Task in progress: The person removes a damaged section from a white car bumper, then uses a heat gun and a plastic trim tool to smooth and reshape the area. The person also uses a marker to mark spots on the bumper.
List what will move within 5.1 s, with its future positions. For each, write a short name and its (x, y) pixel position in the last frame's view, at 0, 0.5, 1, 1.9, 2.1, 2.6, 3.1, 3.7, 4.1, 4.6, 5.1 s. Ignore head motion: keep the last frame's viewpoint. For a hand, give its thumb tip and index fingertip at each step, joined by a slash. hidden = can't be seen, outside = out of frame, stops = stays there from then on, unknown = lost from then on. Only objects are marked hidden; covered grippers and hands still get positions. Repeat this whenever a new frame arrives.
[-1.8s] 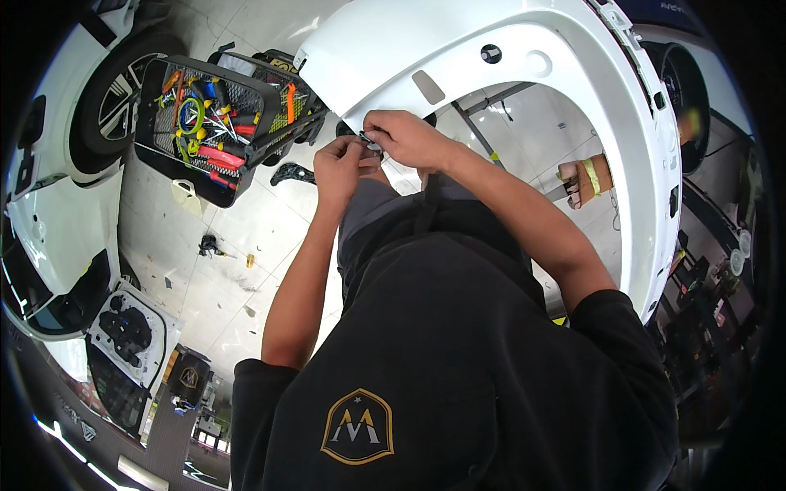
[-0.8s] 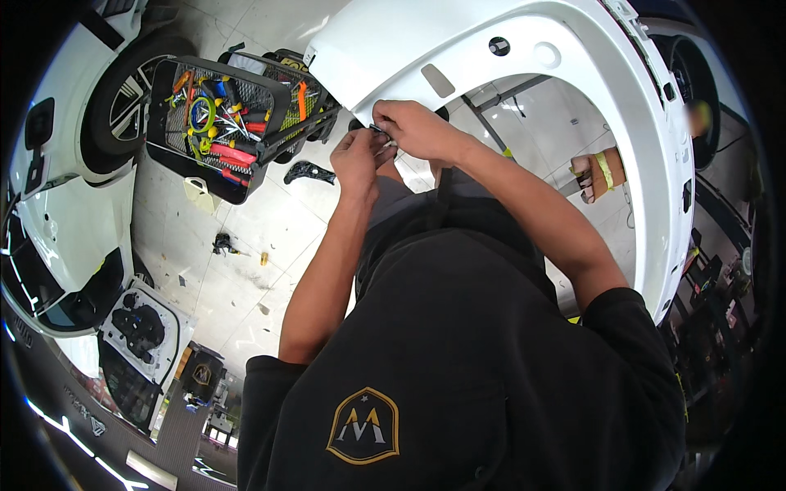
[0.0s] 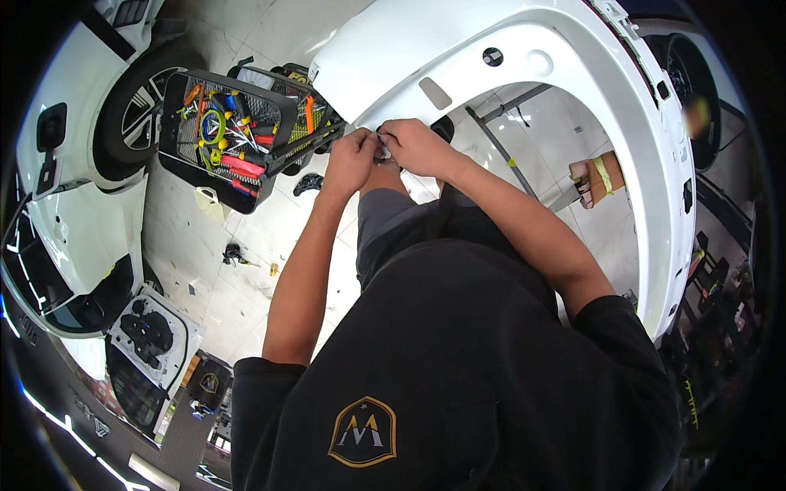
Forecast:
small round black-rimmed cap: (381, 147) (382, 151) (385, 132) (385, 130) (385, 129) (387, 130) (386, 139) (390, 130) stops
left hand: (373, 135)/(378, 142) (371, 143)/(376, 143) (384, 138)/(392, 141) (385, 131)/(388, 141) (381, 129)/(391, 141) (379, 132)/(391, 140) (383, 127)/(391, 144) (362, 144)/(371, 151) (330, 177)/(332, 191) (302, 195)/(302, 204) (304, 206)/(299, 214)
right hand: (385, 136)/(386, 142) (381, 134)/(384, 139) (387, 129)/(390, 136) (387, 131)/(392, 136) (381, 132)/(385, 141) (389, 125)/(395, 132) (385, 129)/(387, 136) (392, 117)/(395, 127) (390, 119)/(394, 128) (470, 201)/(466, 201) (481, 297)/(476, 295)

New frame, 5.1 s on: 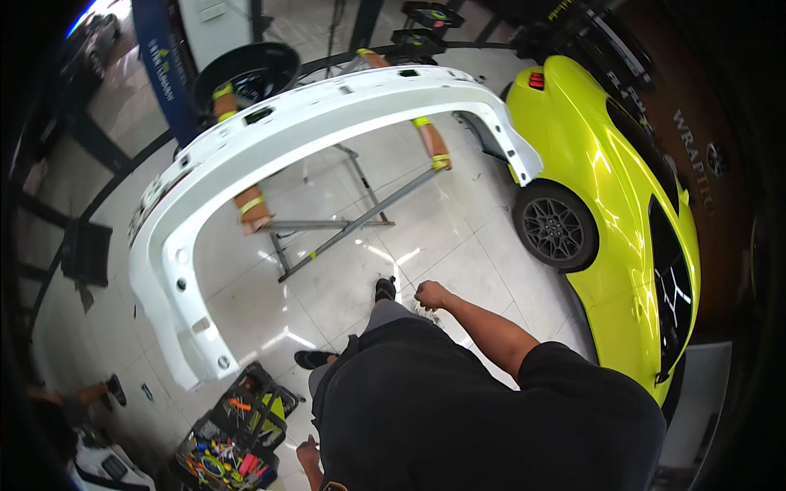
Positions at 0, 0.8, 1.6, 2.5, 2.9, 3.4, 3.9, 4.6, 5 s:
left hand: (314, 439)/(319, 445) (406, 218)/(403, 222) (514, 158)/(510, 161) (519, 175)/(517, 179) (521, 181)/(518, 185) (523, 180)/(521, 184) (521, 181)/(517, 185) stops
right hand: (417, 297)/(419, 301) (505, 205)/(502, 202) (516, 179)/(519, 177) (518, 186)/(524, 180) (525, 189)/(523, 191) stops

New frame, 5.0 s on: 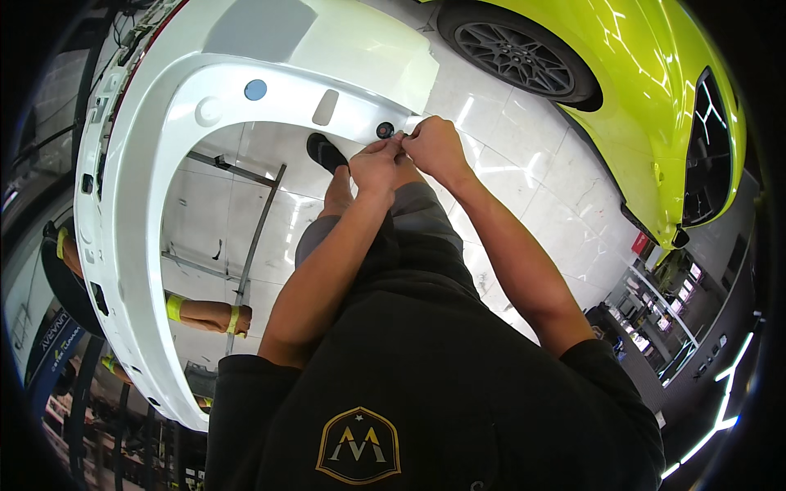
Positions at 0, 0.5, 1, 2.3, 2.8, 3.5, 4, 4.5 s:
left hand: (398, 137)/(401, 141) (398, 145)/(390, 142) (395, 146)/(401, 158) (396, 146)/(402, 153) (390, 150)/(397, 156) (390, 151)/(397, 158) (387, 150)/(392, 152) (386, 147)/(388, 152)

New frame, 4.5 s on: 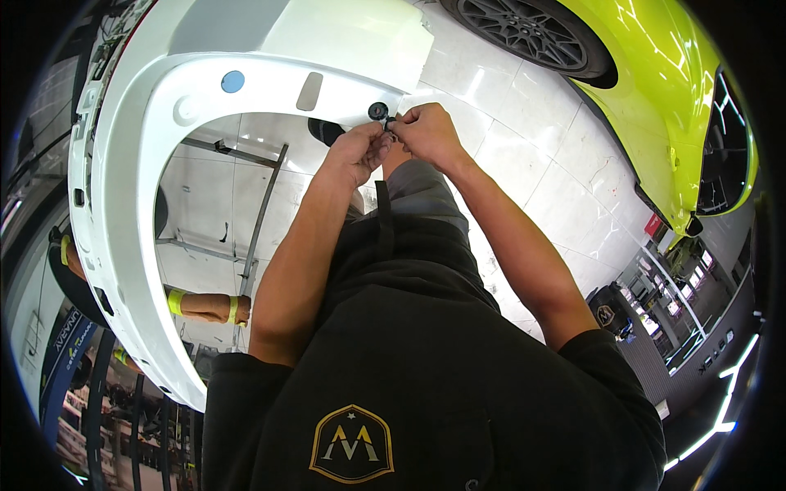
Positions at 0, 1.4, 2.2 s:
left hand: (381, 128)/(384, 133) (387, 134)/(395, 141) (402, 155)/(399, 152)

